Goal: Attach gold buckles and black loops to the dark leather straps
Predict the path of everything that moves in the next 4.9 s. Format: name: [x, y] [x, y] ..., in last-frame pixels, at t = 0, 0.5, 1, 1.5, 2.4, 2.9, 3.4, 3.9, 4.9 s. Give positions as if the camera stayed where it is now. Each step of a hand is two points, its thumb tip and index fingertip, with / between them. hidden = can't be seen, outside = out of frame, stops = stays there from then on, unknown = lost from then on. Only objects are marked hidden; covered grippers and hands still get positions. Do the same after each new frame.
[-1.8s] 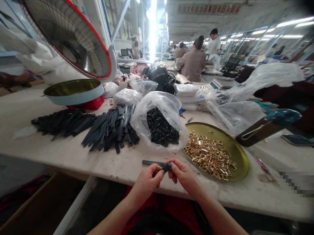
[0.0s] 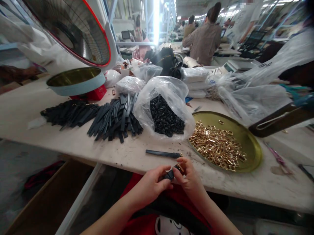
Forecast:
dark leather strap: [168, 175] [170, 184] [170, 178] [168, 163] [156, 151] [159, 147] stops
dark leather strap: hidden hidden hidden hidden [120, 106] [123, 138] [154, 158] [165, 153] [170, 166]
small black loop: hidden hidden hidden hidden hidden hidden [172, 129] [172, 150] [176, 161]
left hand: [171, 183]/[177, 169] [171, 189]/[175, 189] [170, 184]/[171, 195] [168, 168]/[165, 177] [129, 113]/[127, 112] [144, 127]/[136, 130] [163, 147]/[162, 137] [166, 150]/[167, 159] [169, 170]/[173, 176]
right hand: [174, 168]/[177, 167] [172, 184]/[171, 184] [175, 178]/[173, 180] [173, 166]/[168, 164] [170, 150]/[169, 145] [175, 129]/[171, 125] [172, 129]/[175, 131] [175, 150]/[173, 148] [174, 164]/[172, 161]

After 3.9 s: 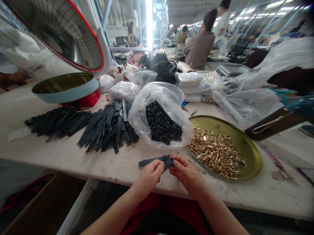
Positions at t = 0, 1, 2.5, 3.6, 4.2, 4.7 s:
dark leather strap: [164, 166] [169, 180] [170, 171] [171, 184] [170, 183] [166, 164]
small black loop: [171, 161] [176, 175] hidden hidden hidden hidden
gold buckle: hidden hidden [178, 166] [173, 186] [167, 183] hidden
left hand: [165, 163]/[166, 172] [169, 186]/[173, 191] [167, 175]/[171, 181] [172, 187]/[169, 194] [170, 185]/[168, 191] [167, 167]/[167, 161]
right hand: [175, 162]/[172, 159] [174, 178]/[172, 174] [180, 164]/[180, 168] [173, 181]/[173, 187] [174, 181]/[174, 186] [177, 148]/[171, 160]

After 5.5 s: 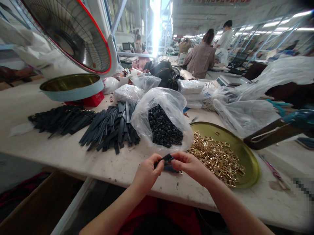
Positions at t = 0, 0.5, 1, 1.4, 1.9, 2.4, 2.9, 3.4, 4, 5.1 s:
dark leather strap: [162, 161] [166, 176] [166, 174] [167, 185] [167, 195] [168, 199] [170, 177] [159, 156] stops
dark leather strap: hidden hidden hidden hidden hidden hidden hidden [126, 123] [148, 192] [166, 173]
gold buckle: hidden hidden [164, 175] [167, 183] [177, 186] [178, 198] [177, 175] [177, 169] [177, 161] [177, 161]
small black loop: [171, 157] [170, 175] [169, 173] hidden hidden hidden hidden hidden hidden hidden
left hand: [163, 161]/[163, 164] [168, 178]/[166, 184] [164, 177]/[165, 170] [166, 184]/[162, 181] [170, 200]/[168, 200] [172, 206]/[172, 198] [171, 181]/[173, 191] [131, 133]/[131, 132] [155, 173]/[156, 164] [167, 181]/[167, 179]
right hand: [170, 163]/[166, 161] [171, 175]/[166, 171] [170, 176]/[166, 174] [171, 183]/[165, 183] [175, 189]/[177, 195] [171, 200]/[170, 202] [173, 175]/[168, 173] [169, 159]/[170, 156] [164, 138]/[162, 136] [181, 168]/[177, 169]

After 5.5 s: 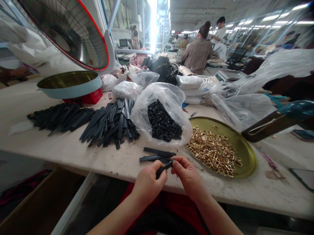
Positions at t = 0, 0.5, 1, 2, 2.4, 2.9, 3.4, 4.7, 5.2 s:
dark leather strap: [164, 168] [169, 169] [173, 161] [167, 176] [171, 171] [172, 170] [172, 176] [164, 153] [163, 161]
small black loop: [172, 163] [168, 168] hidden hidden hidden hidden hidden hidden hidden
gold buckle: hidden hidden hidden [176, 168] [169, 171] [169, 169] [169, 176] hidden hidden
small black loop: hidden hidden hidden hidden hidden hidden hidden [174, 139] [172, 157]
left hand: [164, 171]/[165, 175] [166, 168]/[168, 167] [171, 161]/[167, 168] [169, 176]/[170, 183] [170, 176]/[170, 180] [171, 171]/[170, 179] [171, 178]/[168, 186] [165, 152]/[164, 157] [163, 160]/[162, 165]
right hand: [173, 162]/[172, 161] [170, 169]/[169, 167] [200, 137]/[200, 137] [175, 171]/[176, 168] [172, 170]/[170, 173] [173, 171]/[173, 173] [172, 181]/[172, 176] [175, 142]/[176, 141] [173, 162]/[174, 158]

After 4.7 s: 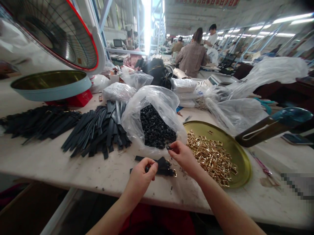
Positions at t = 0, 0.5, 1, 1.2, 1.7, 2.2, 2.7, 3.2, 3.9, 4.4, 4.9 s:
dark leather strap: [157, 165] [154, 184] [156, 191] [155, 190] [161, 190] [165, 217] [158, 213] [159, 203] [159, 233] [160, 220] [155, 164]
gold buckle: hidden hidden hidden hidden hidden [159, 203] [172, 198] hidden hidden hidden hidden
small black loop: [168, 148] [165, 172] [166, 178] [166, 179] [165, 182] [167, 203] hidden hidden hidden hidden hidden
left hand: [157, 164]/[156, 169] [154, 176]/[154, 181] [156, 183]/[154, 189] [157, 183]/[154, 191] [162, 184]/[162, 191] [162, 202]/[160, 192] [166, 209]/[166, 206] [163, 201]/[162, 199] [164, 227]/[166, 223] [164, 216]/[166, 195] [143, 154]/[146, 149]
right hand: [169, 151]/[170, 150] [165, 180]/[167, 173] [169, 181]/[169, 172] [166, 183]/[167, 173] [168, 183]/[165, 179] [177, 194]/[170, 199] [170, 201]/[168, 204] [162, 202]/[166, 199] [170, 225]/[168, 229] [167, 214]/[160, 200] [162, 173]/[163, 164]

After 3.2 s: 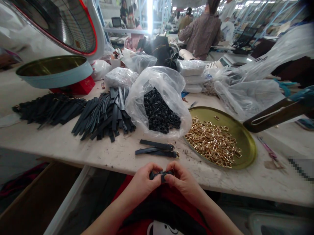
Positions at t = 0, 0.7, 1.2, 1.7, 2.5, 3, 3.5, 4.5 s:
dark leather strap: [161, 175] [161, 192] [162, 186] [158, 145] [153, 146] stops
dark leather strap: hidden hidden hidden [134, 169] [146, 186] [148, 171] [136, 155] [158, 172]
small black loop: hidden hidden hidden hidden hidden hidden [172, 151] [170, 158]
left hand: [165, 175]/[164, 174] [166, 195]/[168, 192] [166, 188]/[169, 172] [145, 133]/[148, 130] [152, 164]/[159, 159] [152, 150]/[159, 150] [138, 153]/[147, 146] [165, 170]/[164, 168]
right hand: [165, 175]/[168, 175] [171, 194]/[170, 196] [169, 186]/[163, 175] [164, 153]/[165, 145] [171, 129]/[170, 130] [170, 126]/[170, 124] [170, 154]/[174, 156] [173, 157]/[172, 156]

